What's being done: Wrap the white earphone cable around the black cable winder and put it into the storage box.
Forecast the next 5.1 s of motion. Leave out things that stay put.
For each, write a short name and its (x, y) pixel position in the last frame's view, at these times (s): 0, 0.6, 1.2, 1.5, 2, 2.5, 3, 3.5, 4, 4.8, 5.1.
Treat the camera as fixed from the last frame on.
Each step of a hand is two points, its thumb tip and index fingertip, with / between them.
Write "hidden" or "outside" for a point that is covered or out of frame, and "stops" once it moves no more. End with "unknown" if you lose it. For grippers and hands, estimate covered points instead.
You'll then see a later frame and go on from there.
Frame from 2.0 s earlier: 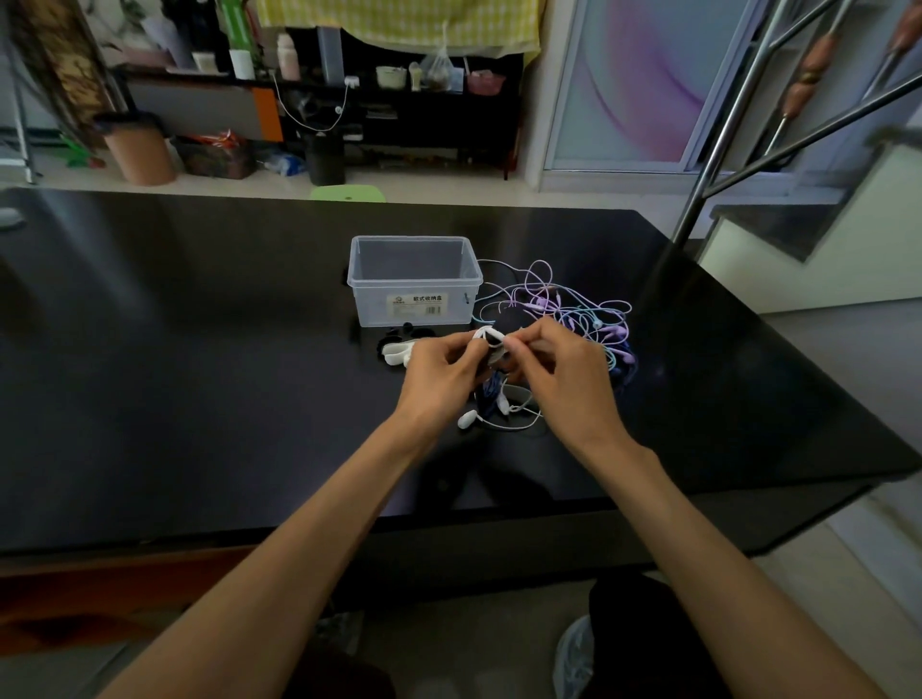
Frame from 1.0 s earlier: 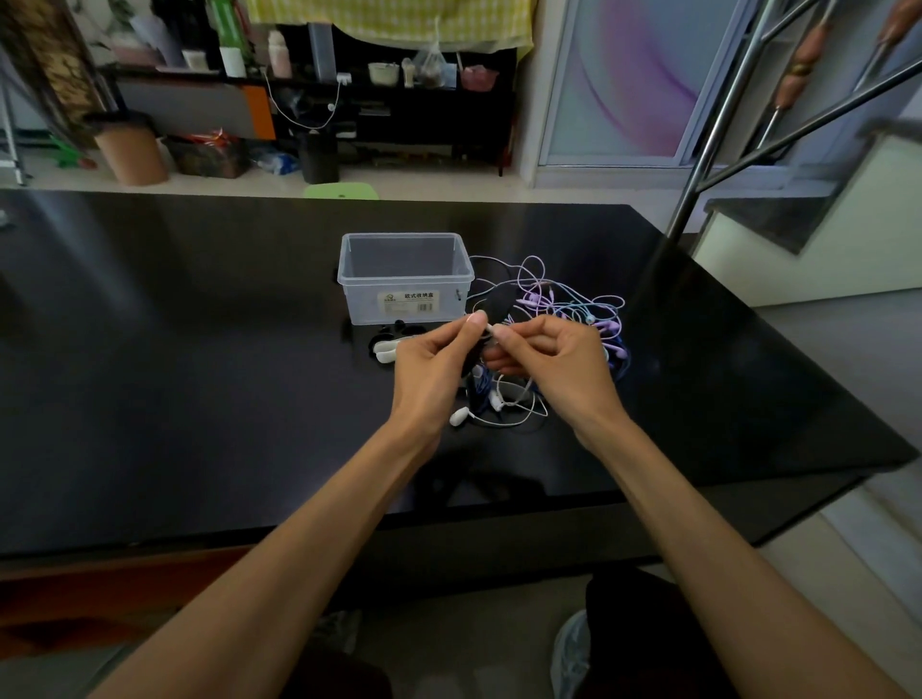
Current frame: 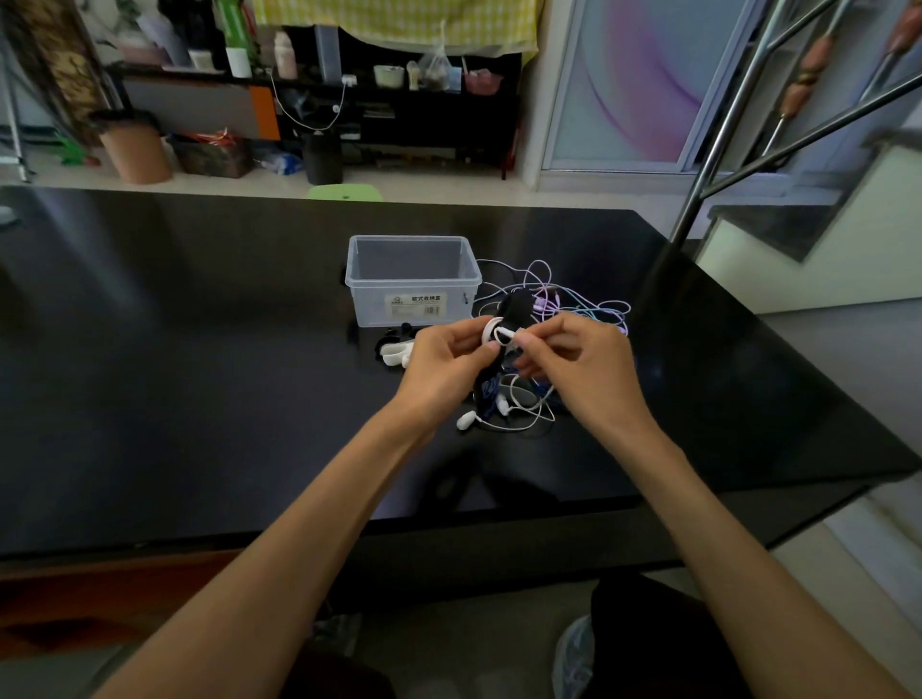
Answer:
white earphones: (498, 346) (505, 349) (504, 342) (505, 380) (511, 387) (510, 386) (519, 343) (511, 341) (484, 338) (528, 450) (518, 353)
long black cable winder: (506, 331) (498, 317) (506, 339) (507, 334) (512, 332) (513, 328) (519, 341) (520, 346) (475, 328) (526, 451) (521, 361)
left hand: (492, 348)/(499, 323) (491, 334)/(513, 310) (499, 343)/(524, 331) (503, 323)/(516, 329) (505, 325)/(524, 324) (507, 329)/(518, 316) (509, 336)/(525, 323) (502, 331)/(525, 334) (476, 335)/(472, 326) (518, 441)/(553, 442) (508, 358)/(529, 351)
right hand: (521, 334)/(522, 338) (529, 333)/(520, 349) (521, 327)/(519, 337) (515, 332)/(512, 347) (517, 335)/(520, 315) (518, 337)/(522, 322) (534, 328)/(535, 349) (537, 348)/(528, 347) (509, 362)/(492, 372) (562, 404)/(562, 416) (538, 350)/(546, 385)

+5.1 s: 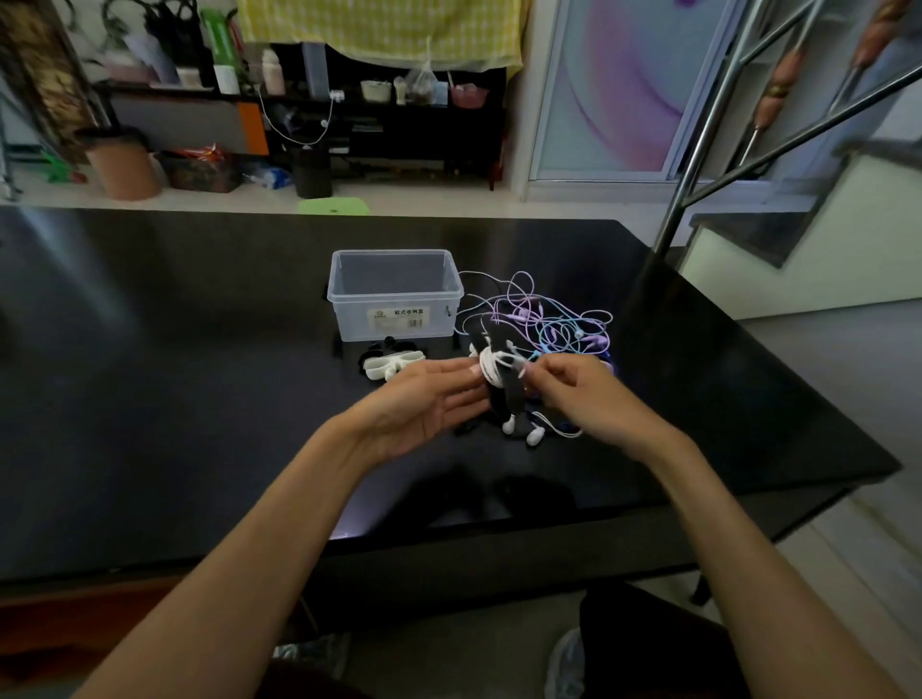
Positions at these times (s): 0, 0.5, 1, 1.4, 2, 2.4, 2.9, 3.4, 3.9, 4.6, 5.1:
white earphones: (496, 368) (458, 365) (446, 362) (522, 417) (516, 398) (471, 352) (465, 361) (475, 381) (509, 431) (513, 442) (506, 390)
long black cable winder: (498, 375) (459, 366) (434, 357) (512, 427) (516, 404) (475, 356) (466, 363) (472, 384) (501, 439) (529, 441) (509, 387)
left hand: (485, 372)/(507, 365) (452, 368)/(468, 363) (436, 355)/(449, 351) (513, 413)/(530, 403) (509, 396)/(535, 388) (465, 355)/(487, 349) (461, 368)/(477, 368) (465, 379)/(484, 381) (505, 420)/(523, 433) (529, 432)/(537, 442) (503, 365)/(519, 385)
right hand: (515, 364)/(523, 398) (492, 404)/(479, 420) (523, 387)/(499, 396) (542, 357)/(531, 352) (543, 367)/(532, 377) (507, 378)/(492, 402) (517, 388)/(500, 415) (500, 414)/(501, 420) (525, 414)/(518, 398) (536, 426)/(533, 431) (538, 380)/(515, 379)

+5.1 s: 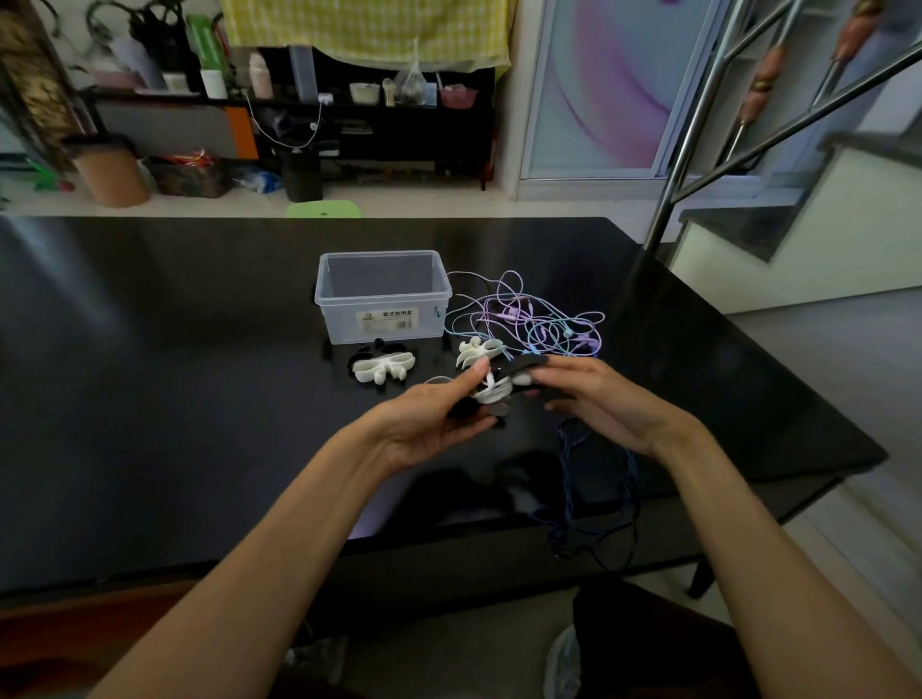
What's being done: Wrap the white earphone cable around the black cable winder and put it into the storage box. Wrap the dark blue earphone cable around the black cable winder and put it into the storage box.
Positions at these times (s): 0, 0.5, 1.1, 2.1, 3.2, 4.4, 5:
white earphones: (494, 388) (486, 358) (484, 481) (492, 402) (437, 331) (374, 313) (360, 320)
long black cable winder: (497, 385) (487, 348) (489, 454) (488, 402) (446, 324) (376, 314) (362, 320)
left hand: (490, 363)/(507, 382) (489, 342)/(502, 355) (501, 460)/(514, 455) (493, 372)/(505, 381) (384, 283)/(386, 286) (347, 324)/(350, 330) (350, 324)/(359, 330)
right hand: (525, 377)/(502, 377) (498, 337)/(506, 317) (509, 458)/(484, 413) (505, 373)/(502, 356) (450, 324)/(444, 337) (378, 316)/(396, 322) (368, 312)/(395, 330)

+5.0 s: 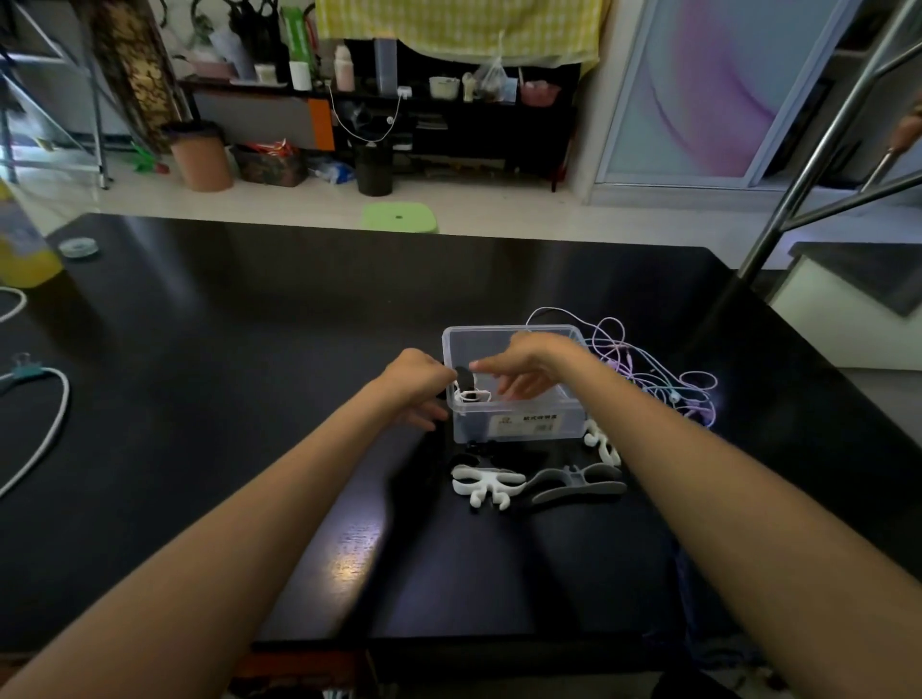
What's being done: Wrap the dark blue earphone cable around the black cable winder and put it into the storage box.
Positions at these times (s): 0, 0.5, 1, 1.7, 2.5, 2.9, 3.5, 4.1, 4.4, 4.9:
dark blue earphones: (699, 598) (699, 598) (699, 598) (857, 443) (671, 509) (639, 508) (726, 377) (763, 408) (777, 494) (622, 492)
left hand: (450, 378)/(456, 381) (436, 356)/(447, 365) (663, 513)/(642, 512) (651, 296)/(660, 300) (581, 439)/(577, 437) (602, 410)/(613, 342) (639, 357)/(639, 383) (548, 376)/(540, 410) (593, 371)/(600, 400) (613, 373)/(615, 415)
right hand: (467, 363)/(490, 380) (582, 377)/(570, 380) (755, 570)/(816, 589) (902, 418)/(915, 421) (760, 453)/(739, 433) (676, 517)/(671, 503) (854, 395)/(839, 387) outside (903, 439)/(901, 438) (640, 392)/(647, 436)

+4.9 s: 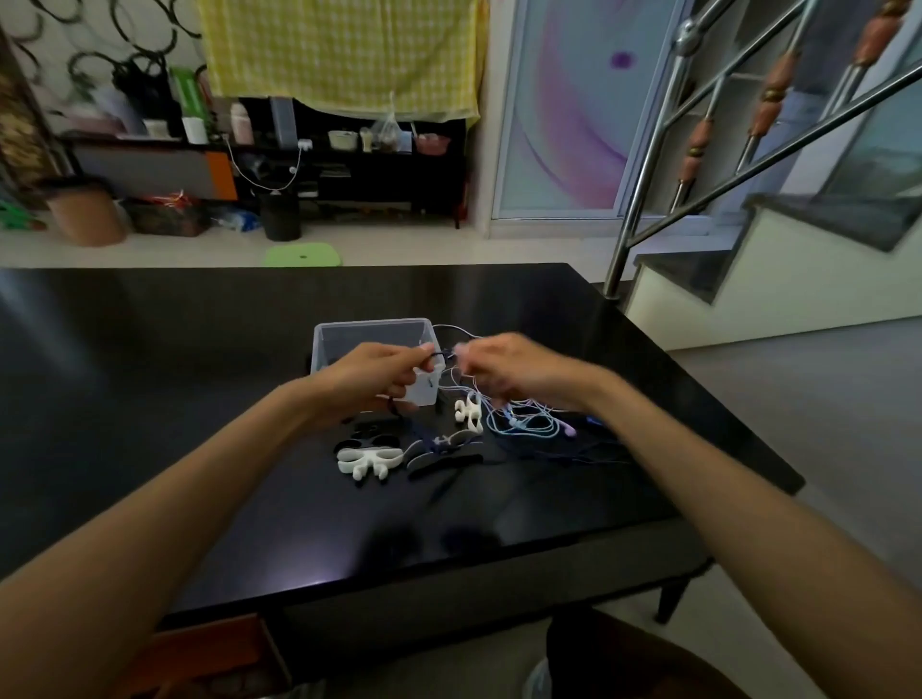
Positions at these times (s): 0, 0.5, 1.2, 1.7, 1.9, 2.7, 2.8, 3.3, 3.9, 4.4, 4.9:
dark blue earphones: (454, 432) (555, 443) (502, 341) (481, 422) (470, 450) (449, 496) (450, 491) (421, 434) (435, 444) (443, 445) (438, 451)
black pronged cable winder: (369, 441) (369, 441) (369, 441) (369, 441) (369, 441) (369, 441) (369, 441) (369, 441) (369, 441) (374, 435) (323, 377)
left hand: (435, 342)/(441, 374) (411, 368)/(415, 392) (401, 239)/(420, 248) (393, 334)/(390, 349) (376, 345)/(372, 362) (433, 482)/(432, 474) (431, 466)/(430, 466) (332, 375)/(332, 376) (338, 415)/(331, 408) (376, 432)/(361, 427) (346, 378)/(324, 373)
right hand: (456, 353)/(462, 384) (672, 348)/(664, 366) (717, 359)/(706, 386) (693, 396)/(711, 414) (657, 396)/(683, 395) (462, 513)/(461, 486) (461, 514)/(464, 482) (519, 386)/(506, 387) (515, 305)/(491, 279) (502, 350)/(505, 341) (450, 377)/(453, 389)

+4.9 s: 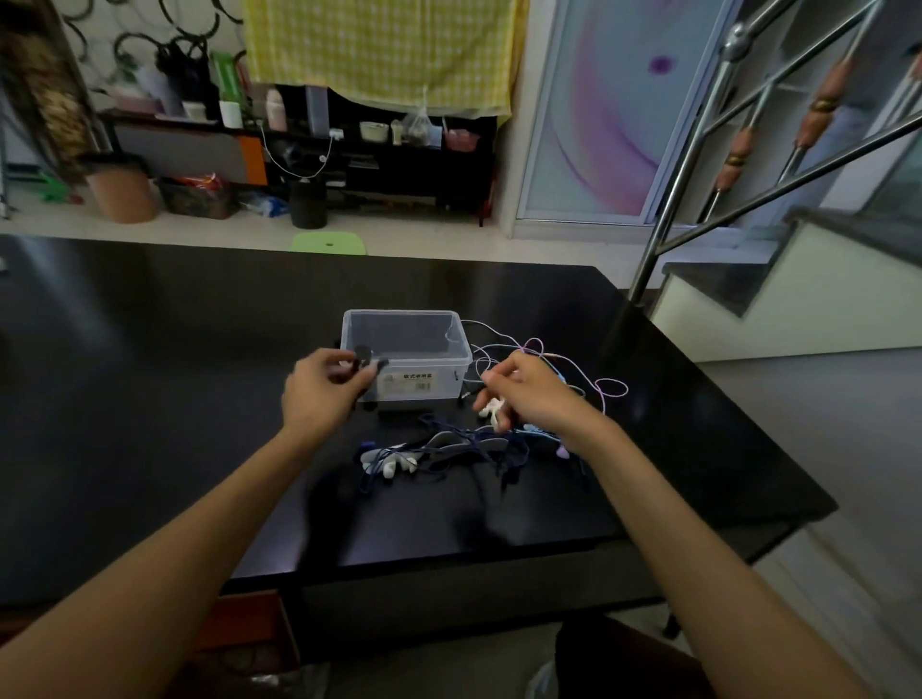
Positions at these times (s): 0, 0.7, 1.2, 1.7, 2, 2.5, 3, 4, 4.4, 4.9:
dark blue earphones: (468, 444) (500, 465) (497, 465) (504, 462) (503, 464) (499, 466) (471, 453) (487, 460) (466, 460) (503, 458)
black pronged cable winder: (357, 362) (447, 420) (490, 421) (501, 426) (506, 430) (500, 425) (453, 395) (449, 390) (438, 391) (486, 457)
left hand: (377, 365)/(355, 359) (456, 405)/(463, 404) (487, 419)/(502, 428) (496, 419)/(500, 411) (496, 425)/(509, 398) (492, 418)/(499, 414) (451, 393)/(457, 400) (445, 392)/(454, 399) (434, 388)/(442, 399) (480, 456)/(488, 467)
right hand: (484, 370)/(487, 382) (507, 398)/(488, 398) (499, 397)/(485, 392) (511, 416)/(493, 407) (508, 424)/(496, 425) (505, 417)/(489, 423) (478, 434)/(458, 441) (492, 413)/(474, 419) (473, 420)/(459, 420) (495, 442)/(497, 438)

